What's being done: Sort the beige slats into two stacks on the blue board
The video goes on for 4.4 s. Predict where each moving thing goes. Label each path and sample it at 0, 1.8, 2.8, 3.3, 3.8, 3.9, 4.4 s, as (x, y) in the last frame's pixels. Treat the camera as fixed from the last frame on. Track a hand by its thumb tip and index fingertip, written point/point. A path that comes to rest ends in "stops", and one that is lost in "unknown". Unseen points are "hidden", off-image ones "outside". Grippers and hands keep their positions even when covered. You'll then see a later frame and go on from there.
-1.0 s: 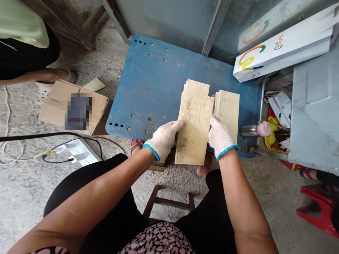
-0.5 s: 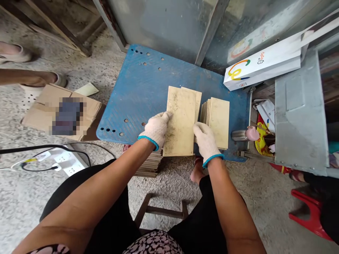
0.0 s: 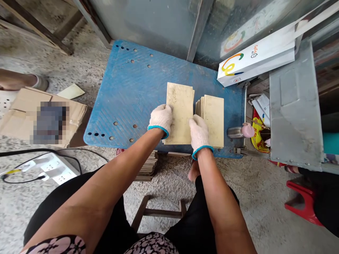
beige slat with dark smudges: hidden hidden hidden (185, 177) (177, 163) (174, 155) (172, 143)
left hand: (170, 108)/(172, 111) (173, 123)/(162, 117) (161, 172)/(161, 168) (172, 185)/(176, 174) (162, 149)/(166, 157) (156, 139)/(161, 148) (156, 131)/(159, 140)
right hand: (190, 119)/(188, 120) (193, 121)/(193, 120) (186, 163)/(187, 166) (209, 175)/(209, 170) (203, 155)/(204, 146) (190, 161)/(202, 148) (162, 167)/(190, 142)

